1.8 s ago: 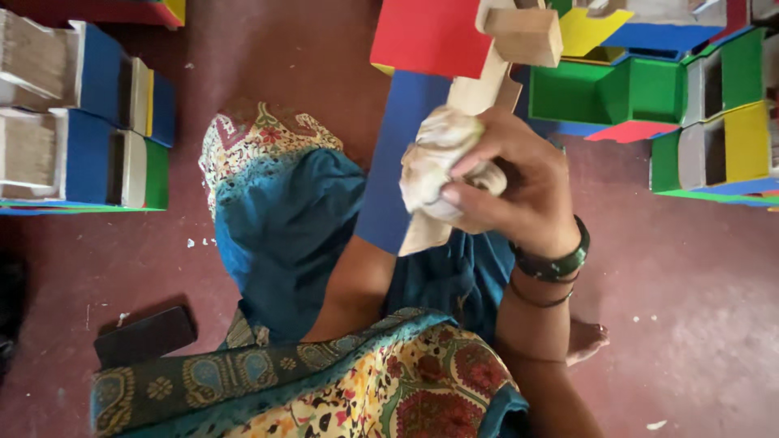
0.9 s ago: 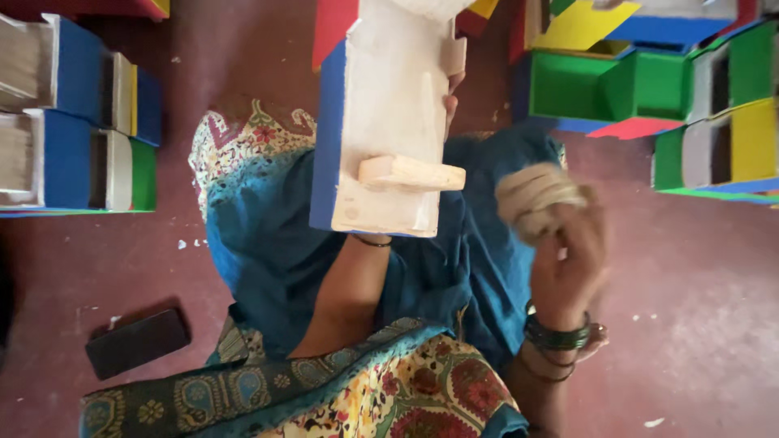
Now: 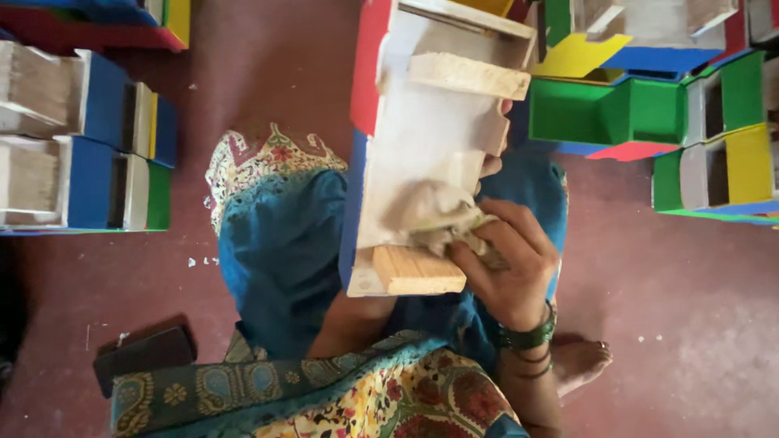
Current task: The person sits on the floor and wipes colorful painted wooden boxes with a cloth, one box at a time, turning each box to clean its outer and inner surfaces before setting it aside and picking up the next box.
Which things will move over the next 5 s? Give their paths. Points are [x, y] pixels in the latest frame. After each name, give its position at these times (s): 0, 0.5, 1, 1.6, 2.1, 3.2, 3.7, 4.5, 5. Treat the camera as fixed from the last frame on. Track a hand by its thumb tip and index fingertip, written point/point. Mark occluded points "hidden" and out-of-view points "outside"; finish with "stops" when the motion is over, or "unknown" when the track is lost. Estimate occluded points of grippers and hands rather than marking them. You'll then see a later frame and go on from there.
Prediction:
wooden truck-shaped box with red cab and blue-yellow bed: [428, 140] [421, 149] [423, 166] [413, 182] [447, 181] [421, 156] [451, 174] [451, 129] [443, 145]
crumpled beige cloth: [448, 221] [535, 156] [498, 140] [464, 158] [516, 189] [575, 131] [514, 162] [495, 171] [522, 135]
left hand: [441, 202]/[458, 174] [442, 197]/[458, 171] [433, 170]/[449, 146] [425, 160]/[441, 144] [445, 188]/[465, 175] [462, 126]/[474, 104] [454, 158]/[465, 141] [417, 138]/[422, 118] [424, 149]/[449, 140]
right hand: [463, 242]/[479, 230] [529, 173]/[571, 161] [496, 179]/[494, 162] [445, 178]/[446, 151] [548, 197]/[549, 180] [595, 143]/[609, 111] [536, 174]/[541, 139] [448, 174]/[491, 117] [548, 135]/[558, 116]

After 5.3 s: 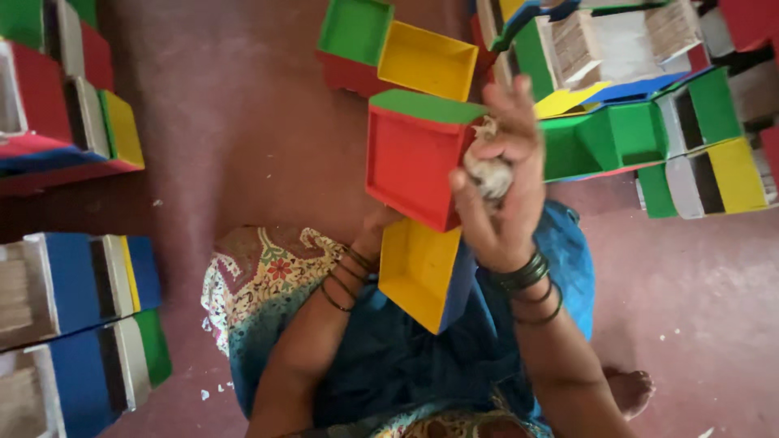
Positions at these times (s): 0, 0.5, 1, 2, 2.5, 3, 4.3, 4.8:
wooden truck-shaped box with red cab and blue-yellow bed: [426, 204] [419, 184] [408, 171] [353, 135] [423, 141] [440, 147] [427, 168] [408, 179]
crumpled beige cloth: [489, 168] [457, 253] [451, 143] [412, 264] [521, 142] [473, 146] [502, 159] [525, 215]
left hand: [411, 209]/[435, 194] [404, 199]/[429, 185] [393, 192]/[415, 176] [355, 174]/[359, 163] [413, 183]/[366, 135] [429, 189]/[390, 137] [408, 202]/[384, 165] [377, 210]/[383, 195]
right hand: [459, 174]/[479, 158] [441, 287]/[441, 281] [429, 200]/[437, 147] [423, 269]/[425, 223] [491, 179]/[544, 127] [446, 159]/[471, 127] [504, 194]/[488, 169] [562, 201]/[528, 173]

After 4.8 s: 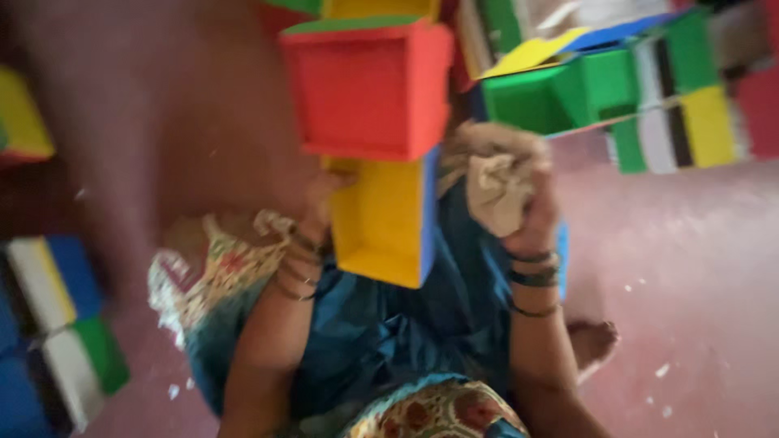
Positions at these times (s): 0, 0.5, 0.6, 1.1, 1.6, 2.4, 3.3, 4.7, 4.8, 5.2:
wooden truck-shaped box with red cab and blue-yellow bed: [375, 144] [379, 137] [364, 127] [319, 105] [334, 91] [400, 101] [409, 100] [358, 123] [363, 123] [387, 127]
crumpled beige cloth: [497, 180] [457, 183] [456, 210] [425, 180] [361, 137] hidden [424, 204] [449, 189] [490, 177] [437, 72]
left hand: [344, 180]/[349, 163] [355, 167]/[370, 156] [344, 159]/[352, 152] [317, 143]/[304, 124] [332, 133]/[303, 107] [343, 156]/[365, 141] [354, 152]/[372, 139] [294, 157]/[349, 126] [298, 156]/[353, 127] [330, 163]/[371, 136]
right hand: [535, 163]/[499, 134] [467, 233]/[457, 191] [475, 249]/[461, 215] [437, 217]/[437, 194] [394, 187]/[382, 162] [384, 193]/[363, 165] [418, 217]/[410, 202] [463, 199]/[462, 170] [498, 185]/[508, 156] [422, 135]/[432, 85]

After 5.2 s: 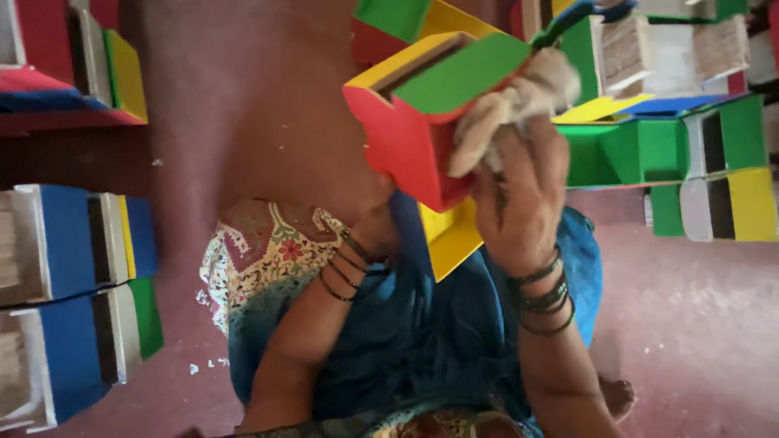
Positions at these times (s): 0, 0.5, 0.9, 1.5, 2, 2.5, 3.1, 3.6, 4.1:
wooden truck-shaped box with red cab and blue-yellow bed: [438, 152] [462, 143] [486, 154] [479, 158] [481, 161] [474, 159] [411, 122] [393, 148] [365, 148]
crumpled beige cloth: [514, 109] [492, 185] [565, 150] [565, 127] [653, 154] [658, 113] [421, 234] [476, 190] [400, 214]
left hand: [380, 176]/[420, 158] [408, 177]/[430, 153] [424, 169]/[457, 163] [430, 184]/[444, 166] [451, 238]/[456, 204] [454, 210]/[458, 181] [383, 167]/[403, 145] [355, 168]/[389, 147] [337, 170]/[382, 154]
right hand: [485, 163]/[507, 120] [471, 218]/[482, 195] [571, 182]/[558, 158] [570, 171]/[566, 134] [674, 186]/[684, 166] [634, 154]/[652, 111] [413, 269]/[403, 247] [470, 249]/[475, 222] [397, 260]/[396, 244]

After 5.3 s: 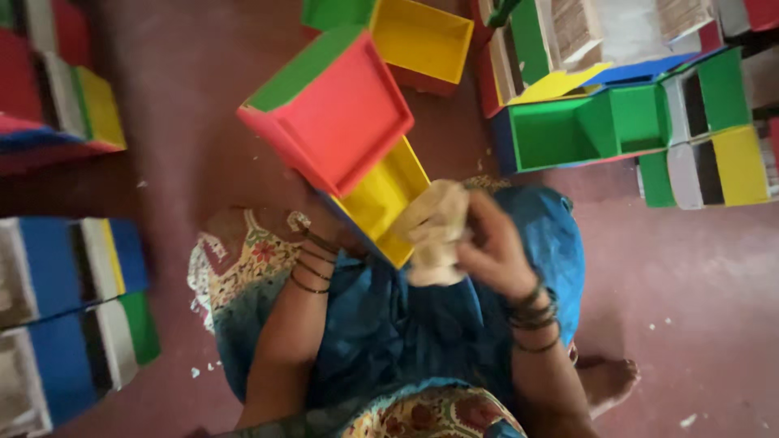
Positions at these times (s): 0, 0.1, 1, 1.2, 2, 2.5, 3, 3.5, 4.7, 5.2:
wooden truck-shaped box with red cab and blue-yellow bed: [347, 144] [335, 132] [494, 262] [542, 262] [651, 146] [634, 122] [623, 119] [616, 117] stops
crumpled beige cloth: [435, 231] [458, 206] hidden hidden [417, 183] stops
left hand: [292, 171]/[341, 149] [282, 167]/[329, 141] [418, 234]/[487, 213] [430, 207]/[480, 220] [490, 151]/[526, 51] [510, 167]/[478, 69] [502, 167]/[481, 81] [493, 164]/[473, 83] [492, 164]/[472, 95] [397, 142]/[381, 100]
right hand: [449, 243]/[441, 207] [481, 215]/[472, 182] [596, 165]/[521, 134] [511, 205]/[483, 137] [531, 157]/[529, 118] [580, 135]/[550, 114] [586, 144]/[559, 133] [570, 136]/[536, 132] [558, 149]/[541, 145] [520, 168]/[505, 169]

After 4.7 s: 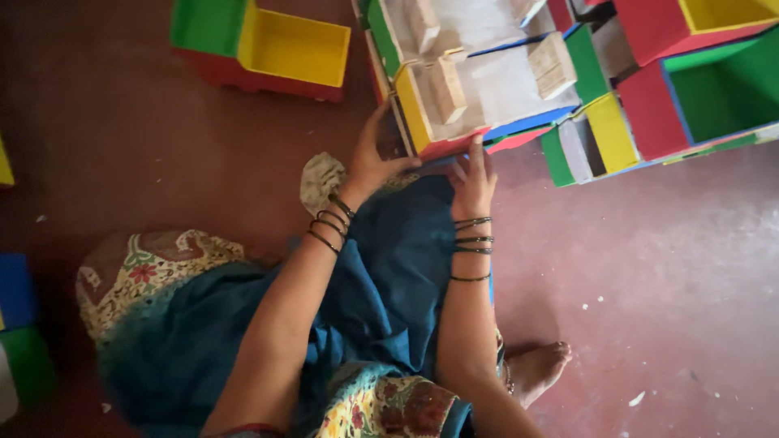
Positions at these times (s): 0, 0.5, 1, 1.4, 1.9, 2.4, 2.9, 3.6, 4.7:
crumpled beige cloth: [321, 181] [321, 181] [321, 181] [321, 181] [321, 181] [321, 181] [323, 193] [196, 100] [300, 119]
wooden truck-shaped box with green top and red-yellow bed: [262, 44] [262, 44] [262, 44] [305, 51] [268, 123] [287, 132] [236, 124] stops
left hand: [419, 165]/[390, 101] [325, 153]/[305, 115] [254, 109]/[243, 91] [211, 92]/[203, 78] [198, 96]/[206, 93] [208, 101]/[221, 107] [205, 92]/[213, 84] [230, 79]/[246, 66] [231, 81]/[249, 77]
right hand: [480, 144]/[468, 142] [451, 166]/[436, 169] [417, 176]/[409, 168] [407, 69]/[407, 69] [390, 114]/[387, 114] [412, 133]/[400, 132] [379, 206]/[369, 188] [280, 141]/[258, 127] [360, 137]/[357, 116]

